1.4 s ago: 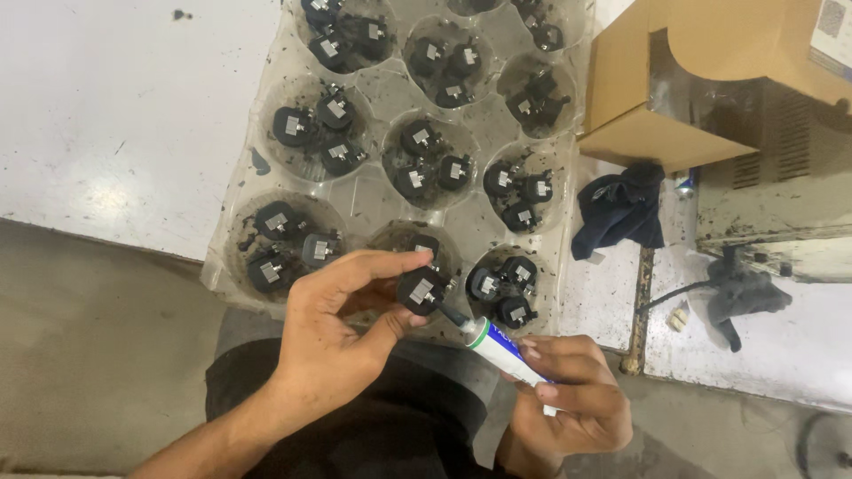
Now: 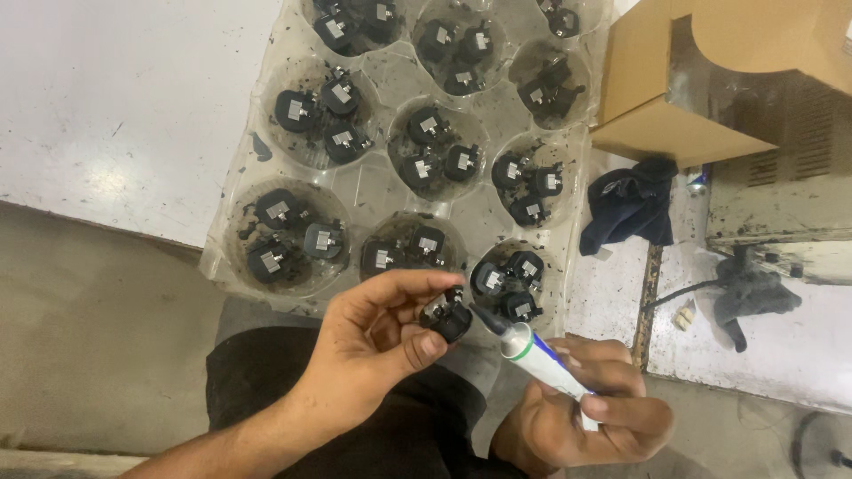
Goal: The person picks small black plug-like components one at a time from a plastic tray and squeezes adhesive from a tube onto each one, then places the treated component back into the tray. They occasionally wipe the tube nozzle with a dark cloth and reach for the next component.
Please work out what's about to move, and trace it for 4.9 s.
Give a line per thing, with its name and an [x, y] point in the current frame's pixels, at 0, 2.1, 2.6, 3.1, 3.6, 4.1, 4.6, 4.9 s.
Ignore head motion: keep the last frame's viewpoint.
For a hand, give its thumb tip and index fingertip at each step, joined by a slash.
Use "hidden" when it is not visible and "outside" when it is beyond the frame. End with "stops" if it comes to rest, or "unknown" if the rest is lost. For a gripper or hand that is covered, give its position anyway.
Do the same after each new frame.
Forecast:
white and blue adhesive tube: [543, 363] [553, 356] [546, 363] [568, 356] [549, 342] [526, 354] stops
small black plug-like component: [447, 317] hidden hidden hidden outside stops
small black plug-like component: hidden hidden hidden outside [445, 250] [461, 262] [464, 271] [460, 272]
right hand: [565, 360]/[611, 387] [553, 364]/[594, 387] [543, 370]/[582, 393] [577, 364]/[603, 382] [545, 352]/[594, 370] [531, 346]/[579, 387] [526, 361]/[565, 387] [537, 359]/[572, 385]

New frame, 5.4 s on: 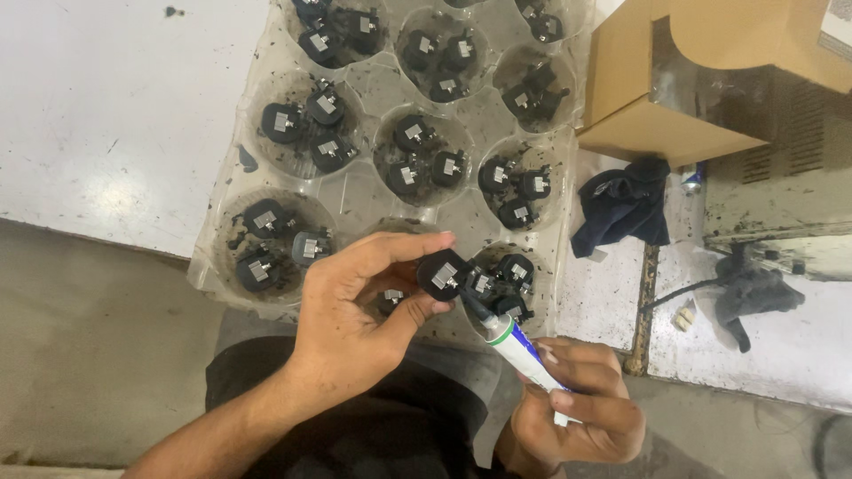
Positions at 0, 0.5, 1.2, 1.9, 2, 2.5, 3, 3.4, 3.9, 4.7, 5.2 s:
white and blue adhesive tube: [522, 355] [535, 358] [535, 356] [563, 363] [593, 360] [587, 369] [654, 388] [660, 401] [638, 310] [605, 285] [589, 262]
dark navy cloth: [623, 206] [623, 206] [623, 206] [623, 206] [623, 206] [623, 206] [623, 206] [619, 223] [622, 225] [627, 230] [608, 246]
small black plug-like component: [443, 274] [445, 285] [457, 304] [451, 292] [462, 161] hidden hidden hidden hidden hidden hidden
left hand: [438, 297]/[450, 242] [447, 313]/[451, 251] [447, 327]/[467, 281] [449, 311]/[460, 254] [440, 202]/[442, 142] [449, 14]/[434, 7] unknown
right hand: [532, 355]/[568, 384] [548, 356]/[593, 389] [547, 351]/[585, 383] [582, 359]/[621, 391] [607, 361]/[640, 395] [590, 377]/[623, 406] [660, 396]/[681, 424] [665, 411]/[686, 437] [641, 321]/[660, 340] [616, 298]/[625, 285] [609, 292]/[607, 280]

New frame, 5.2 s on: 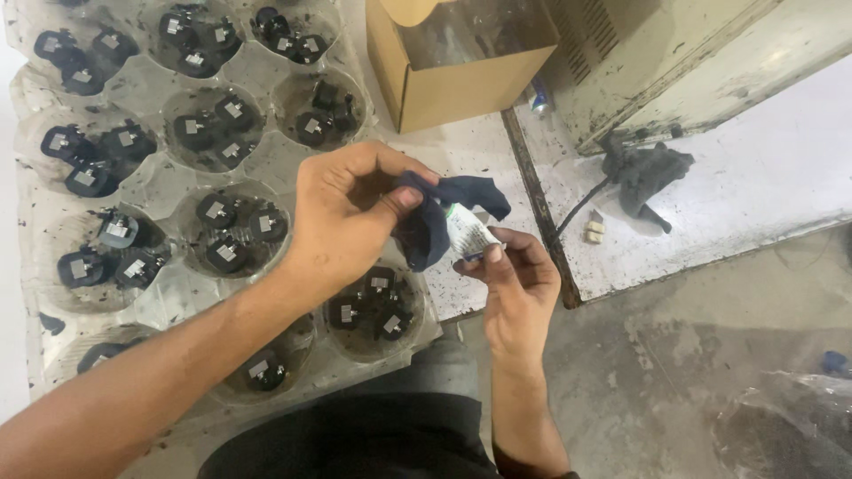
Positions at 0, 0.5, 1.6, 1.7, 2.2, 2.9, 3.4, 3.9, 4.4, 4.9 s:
white and blue adhesive tube: [465, 229] [468, 246] [485, 272] [483, 272] [489, 281] [486, 288] [484, 292] [480, 297] [475, 303] [485, 329]
dark navy cloth: [442, 216] [443, 232] [445, 263] [447, 261] [454, 261] [450, 270] [455, 279] [469, 271] [431, 259] [428, 280]
left hand: [420, 195]/[428, 185] [433, 203]/[444, 194] [442, 220]/[448, 214] [442, 218]/[449, 213] [448, 217]/[452, 212] [440, 221]/[450, 219] [444, 233]/[448, 228] [462, 221]/[457, 216] [432, 204]/[438, 208] [429, 225]/[433, 232]
right hand: [494, 247]/[491, 236] [455, 272]/[456, 268] [461, 295]/[459, 282] [465, 291]/[461, 284] [468, 297]/[465, 288] [465, 297]/[456, 297] [468, 301]/[473, 321] [477, 312]/[473, 297] [462, 369]/[481, 322] [486, 438]/[476, 371]

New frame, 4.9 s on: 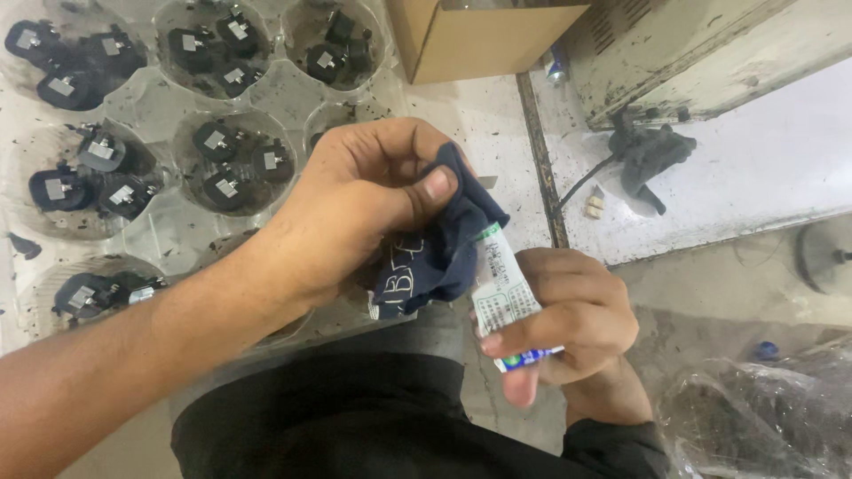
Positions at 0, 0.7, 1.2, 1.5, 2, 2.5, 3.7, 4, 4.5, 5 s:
white and blue adhesive tube: [503, 290] [565, 248] [583, 227] [605, 174] [512, 205] [506, 234] [415, 312] [415, 315] [416, 314] [402, 318]
dark navy cloth: [439, 239] [531, 259] [525, 217] [507, 167] stops
small black plug-like component: [325, 61] [325, 61] [325, 61] [325, 61] [322, 61] [308, 89] [241, 301] [258, 304] [263, 300] [274, 297]
left hand: [455, 177]/[458, 186] [522, 213]/[546, 205] [540, 169]/[545, 161] [552, 97]/[549, 86] [326, 94]/[279, 55] [314, 129]/[314, 88] [284, 315]/[261, 252] [294, 321]/[275, 259] [296, 320]/[271, 257] [309, 323]/[283, 256]
right hand: [499, 397]/[490, 332] [575, 276]/[559, 231] [582, 229]/[608, 226] [605, 201]/[610, 190] [529, 231]/[529, 199] [522, 259]/[527, 221] [424, 332]/[463, 306] [423, 320]/[457, 311] [427, 316]/[455, 311] [418, 321]/[451, 309]

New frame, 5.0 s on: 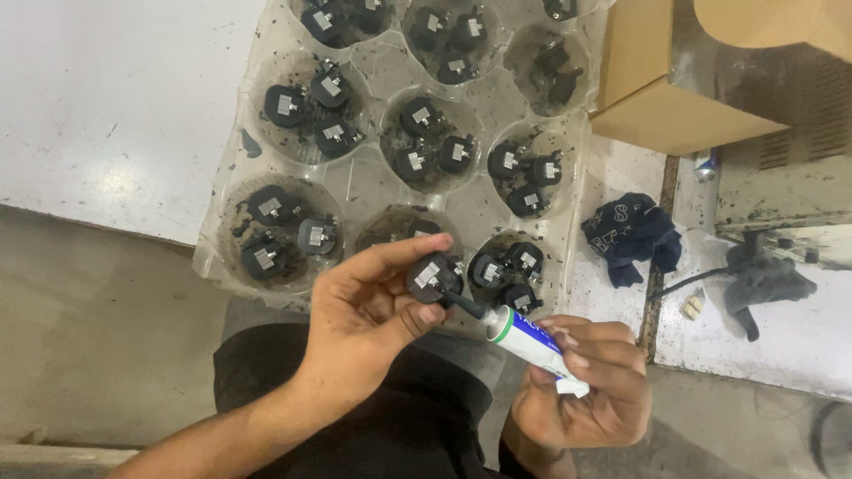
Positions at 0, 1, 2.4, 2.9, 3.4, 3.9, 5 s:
white and blue adhesive tube: [527, 342] [538, 335] [626, 352] [614, 352] [589, 346] [583, 359] [548, 333]
small black plug-like component: [433, 277] [453, 298] hidden [532, 85] stops
small black plug-like component: [552, 59] [552, 59] [552, 59] hidden hidden hidden [432, 269]
left hand: [442, 310]/[444, 241] [435, 320]/[459, 272] [504, 111]/[474, 43] [528, 43]/[522, 14] [534, 60]/[510, 29] [534, 64]/[528, 8] [436, 299]/[428, 234]
right hand: [547, 353]/[579, 354] [552, 342]/[586, 347] [647, 378]/[671, 373] [636, 375]/[656, 367] [608, 364]/[629, 356] [605, 382]/[621, 372] [557, 348]/[590, 340]

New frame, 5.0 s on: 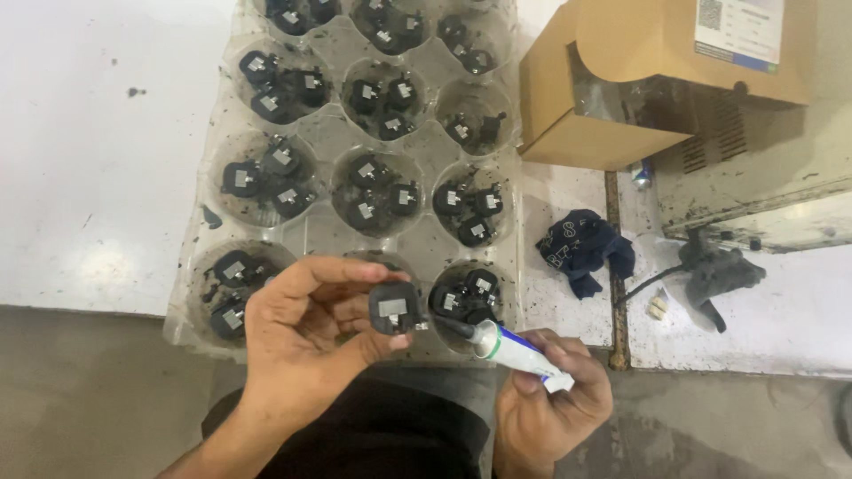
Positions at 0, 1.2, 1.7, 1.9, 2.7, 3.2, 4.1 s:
white and blue adhesive tube: [513, 353] [495, 373] [494, 372] [486, 366] [499, 361] [493, 362] [583, 393]
small black plug-like component: [394, 307] [406, 319] [402, 317] [404, 312] [420, 331] [407, 336] [449, 93]
left hand: [395, 334]/[379, 276] [404, 341]/[401, 284] [398, 339]/[395, 284] [412, 342]/[404, 281] [415, 357]/[426, 307] [394, 350]/[421, 310] [427, 104]/[443, 84]
right hand: [523, 366]/[551, 353] [509, 375]/[534, 381] [506, 377]/[532, 383] [502, 372]/[531, 374] [510, 366]/[542, 371] [509, 370]/[542, 371] [604, 409]/[624, 403]

